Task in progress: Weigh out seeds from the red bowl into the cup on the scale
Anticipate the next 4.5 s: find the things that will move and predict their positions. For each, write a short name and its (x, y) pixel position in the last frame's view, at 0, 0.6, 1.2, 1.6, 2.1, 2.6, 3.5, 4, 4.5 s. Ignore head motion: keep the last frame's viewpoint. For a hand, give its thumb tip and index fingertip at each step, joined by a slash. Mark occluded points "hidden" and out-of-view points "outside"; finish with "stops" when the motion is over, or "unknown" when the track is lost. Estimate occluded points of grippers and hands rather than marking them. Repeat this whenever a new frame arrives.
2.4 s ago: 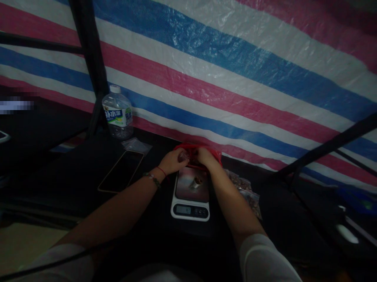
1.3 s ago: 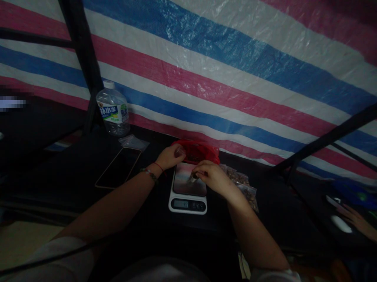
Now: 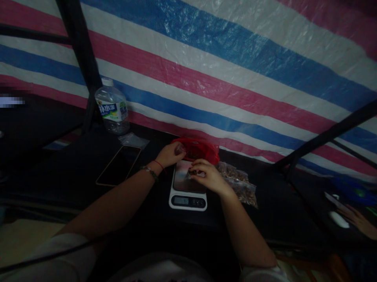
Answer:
small clear cup: (191, 174) (191, 174) (191, 174) (191, 174) (191, 174) (191, 174) (191, 174) (198, 161) (185, 148)
left hand: (184, 154)/(184, 149) (185, 154)/(184, 148) (185, 154)/(184, 149) (181, 152)/(176, 150) (186, 157)/(185, 153) (184, 152)/(180, 153) (184, 152)/(182, 151) (185, 154)/(184, 149) (186, 155)/(185, 147)
right hand: (192, 175)/(189, 173) (207, 161)/(202, 159) (208, 165)/(199, 160) (205, 160)/(200, 158) (201, 151)/(193, 149) unknown

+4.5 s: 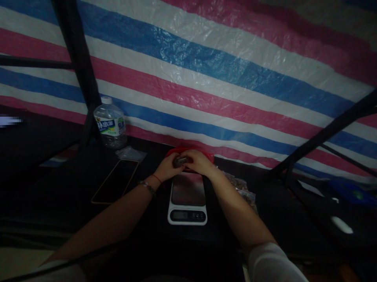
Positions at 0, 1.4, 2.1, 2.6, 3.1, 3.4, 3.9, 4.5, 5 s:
small clear cup: (182, 160) (187, 182) stops
left hand: (184, 166)/(182, 158) (180, 159)/(174, 147) (182, 161)/(181, 153) (182, 159)/(182, 155) (177, 154)/(175, 154) (178, 155)/(176, 155) (180, 157)/(179, 157) (182, 159)/(181, 160) (181, 160)/(181, 160)
right hand: (185, 164)/(179, 160) (184, 160)/(179, 153) (188, 153)/(184, 154) (187, 156)/(185, 158) (189, 155)/(188, 157) (188, 156)/(188, 157) (186, 158)/(185, 159) (183, 159)/(182, 160) (182, 160)/(181, 161)

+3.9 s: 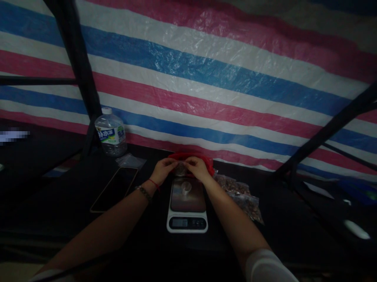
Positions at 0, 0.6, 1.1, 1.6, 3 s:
small clear zip bag: (181, 168) (181, 169) (181, 170) (183, 167) (229, 188)
left hand: (179, 163)/(178, 163) (180, 164)/(180, 165) (180, 165)/(181, 165) (178, 162)/(178, 162) (173, 158)/(173, 159)
right hand: (185, 163)/(184, 164) (182, 165)/(182, 166) (182, 165)/(180, 166) (187, 160)/(185, 161) (243, 199)/(235, 191)

